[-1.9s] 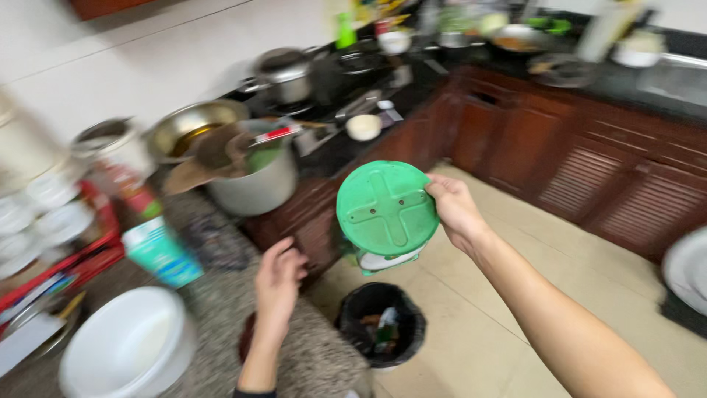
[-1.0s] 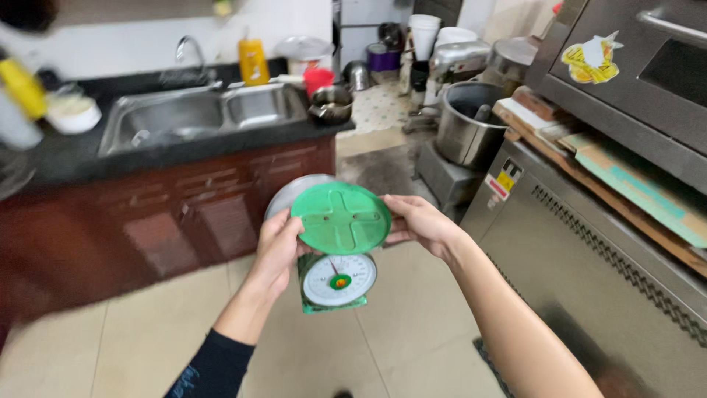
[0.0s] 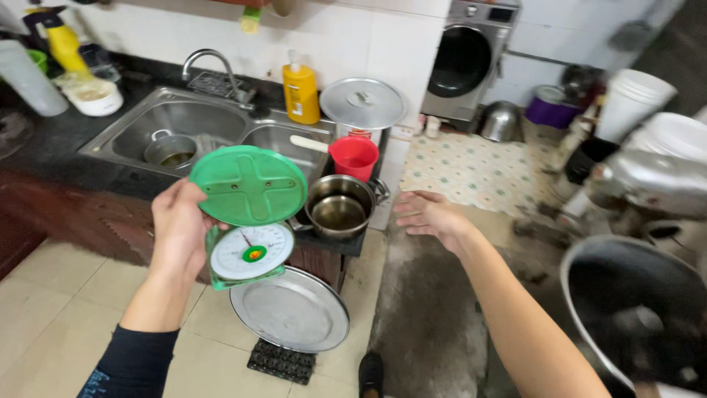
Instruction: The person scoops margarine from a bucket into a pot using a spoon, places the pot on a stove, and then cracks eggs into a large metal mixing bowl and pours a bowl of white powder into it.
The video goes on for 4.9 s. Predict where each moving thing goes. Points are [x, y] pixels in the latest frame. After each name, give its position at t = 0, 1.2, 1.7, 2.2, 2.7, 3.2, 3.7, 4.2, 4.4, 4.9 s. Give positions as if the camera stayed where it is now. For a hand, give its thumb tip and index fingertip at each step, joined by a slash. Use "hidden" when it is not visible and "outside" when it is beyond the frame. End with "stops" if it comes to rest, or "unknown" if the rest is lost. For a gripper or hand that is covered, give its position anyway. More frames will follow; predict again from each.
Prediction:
green kitchen scale: [250, 212] [274, 266] [297, 204] [300, 207] [299, 219] [299, 219] [299, 219] hidden hidden hidden
steel pot with two handles: [339, 207] [270, 151] [268, 106] [282, 136] [279, 149] [317, 135] hidden hidden hidden hidden
white round bucket lid: [676, 133] [676, 133] [676, 133] [676, 133] [676, 133] [676, 133] [676, 133] [676, 133] [676, 133] outside
left hand: [203, 190]/[216, 185] [263, 262]/[255, 250] [295, 207]/[283, 196] [293, 207]/[276, 221] [352, 234]/[330, 253] [459, 234]/[434, 251] outside outside [703, 107]/outside [673, 148]/[689, 150]
right hand: [410, 196]/[400, 198] [310, 137]/[308, 147] [316, 90]/[313, 99] [317, 109]/[318, 116] [305, 120]/[307, 126] [310, 97]/[302, 84] [683, 206]/[675, 215] outside outside outside

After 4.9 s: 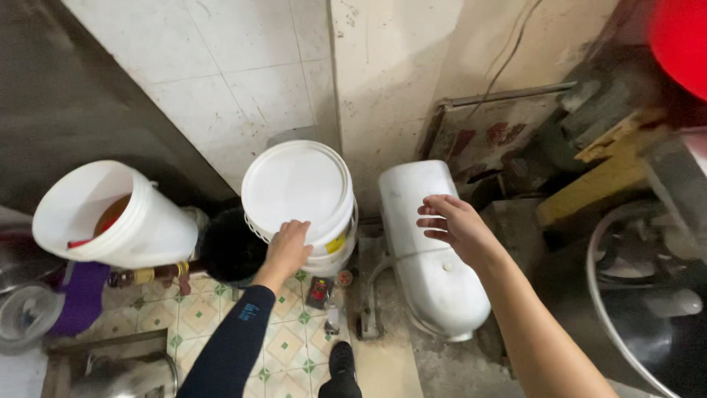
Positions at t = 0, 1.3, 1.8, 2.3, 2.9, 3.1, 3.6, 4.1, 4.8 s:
white round bucket lid: [295, 190] [43, 268] [87, 244] [55, 225] stops
white round bucket lid: hidden [353, 268] [353, 268] [264, 233] [266, 211] [326, 209] [364, 221] [370, 218] [370, 218]
metal spoon with red handle: hidden hidden hidden hidden hidden [237, 230] [237, 230] [258, 237] [280, 209]
left hand: [308, 245]/[307, 222] [78, 325]/[72, 311] [117, 288]/[109, 274] [239, 297]/[249, 273] [252, 260]/[255, 249] [297, 261]/[307, 254] [335, 266]/[340, 262] [263, 235]/[263, 228] [273, 224]/[276, 218]
right hand: [431, 197]/[424, 202] [236, 240]/[233, 247] [247, 223]/[246, 229] [293, 220]/[290, 225] [376, 246]/[372, 248] [416, 246]/[413, 246] [433, 251]/[428, 249] [324, 221]/[315, 226] [331, 247]/[327, 252]

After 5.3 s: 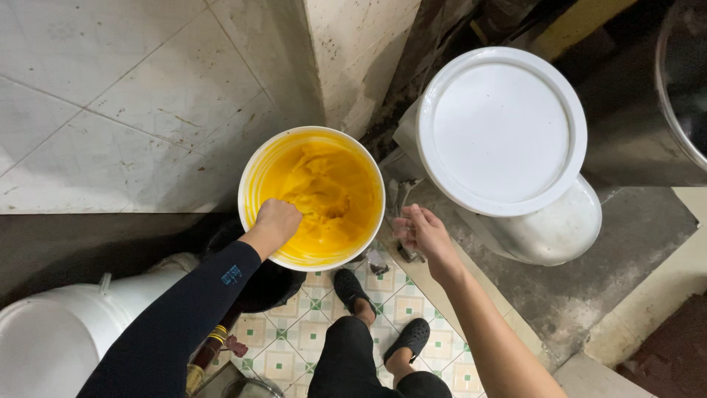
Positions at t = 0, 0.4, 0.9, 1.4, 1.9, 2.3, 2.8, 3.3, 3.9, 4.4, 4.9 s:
metal spoon with red handle: [300, 217] [306, 237] [302, 258] outside hidden hidden hidden hidden hidden hidden hidden
yellow lump of margarine: hidden hidden [320, 213] [367, 199] hidden hidden hidden outside stops
left hand: [290, 222]/[287, 226] [291, 242]/[291, 238] [281, 254]/[288, 256] [296, 328]/[320, 318] unknown
right hand: [415, 207]/[402, 211] [410, 204]/[397, 208] [497, 226]/[468, 218] outside outside outside outside outside outside outside outside

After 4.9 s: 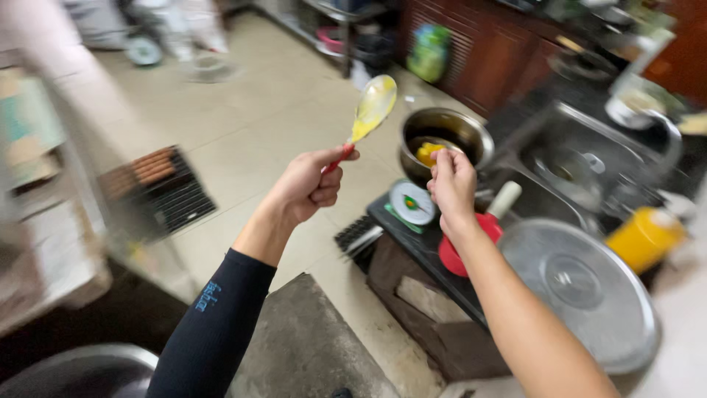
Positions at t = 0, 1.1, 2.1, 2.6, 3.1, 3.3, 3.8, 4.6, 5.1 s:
steel pot with two handles: [445, 146] [445, 146] [445, 146] [445, 146] [445, 146] [445, 146] [445, 146] [424, 149] [419, 150]
metal spoon with red handle: [365, 124] hidden outside outside hidden hidden outside [446, 23] [416, 108]
right hand: [444, 150]/[433, 157] outside outside outside unknown

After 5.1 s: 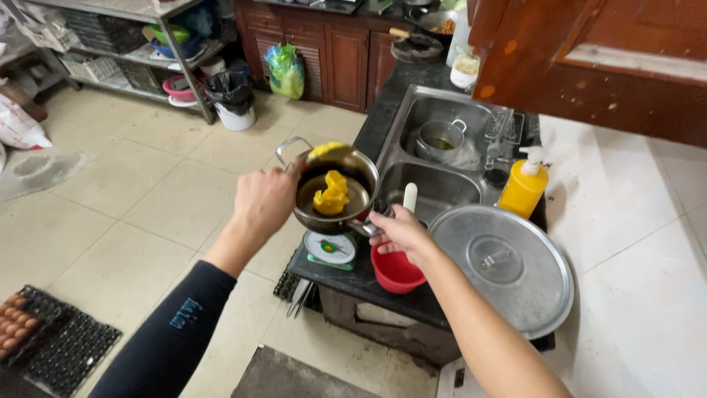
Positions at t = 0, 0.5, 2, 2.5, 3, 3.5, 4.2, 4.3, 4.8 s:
steel pot with two handles: [333, 188] [322, 203] stops
metal spoon with red handle: [314, 154] [311, 153] hidden hidden hidden outside hidden hidden hidden
right hand: [372, 213]/[374, 218] [382, 206]/[385, 206] outside unknown

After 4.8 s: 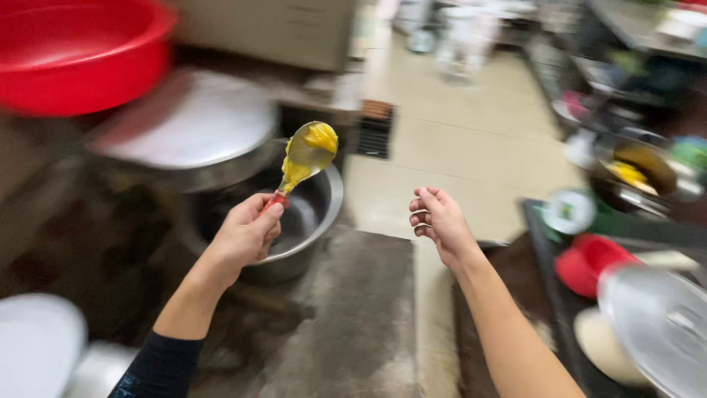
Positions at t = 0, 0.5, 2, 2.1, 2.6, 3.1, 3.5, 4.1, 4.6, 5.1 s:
steel pot with two handles: [635, 177] [635, 177] [629, 172] [625, 169] [508, 108] [229, 178] [14, 284] outside outside outside
white round bucket lid: [31, 348] [31, 348] [31, 348] [31, 348] [31, 348] [31, 348] [31, 348] [31, 348] [31, 348] outside
metal spoon with red handle: [296, 169] [600, 110] [614, 75] [599, 64] [460, 24] [57, 211] outside outside outside outside
yellow lump of margarine: [630, 174] [630, 174] [622, 167] [620, 164] [500, 114] [229, 200] [22, 309] outside outside outside
left hand: [283, 204]/[290, 207] [540, 144]/[541, 140] [570, 98]/[564, 115] [556, 88]/[551, 108] [413, 79]/[417, 100] [55, 276]/[92, 287] outside outside outside outside/[58, 394]
right hand: [424, 190]/[419, 195] [624, 234]/[620, 241] [641, 217]/[624, 220] [639, 211]/[622, 212] [542, 162]/[532, 166] [299, 195]/[296, 202] [117, 255]/[122, 266] outside [6, 327]/[4, 334] [62, 280]/[61, 288]

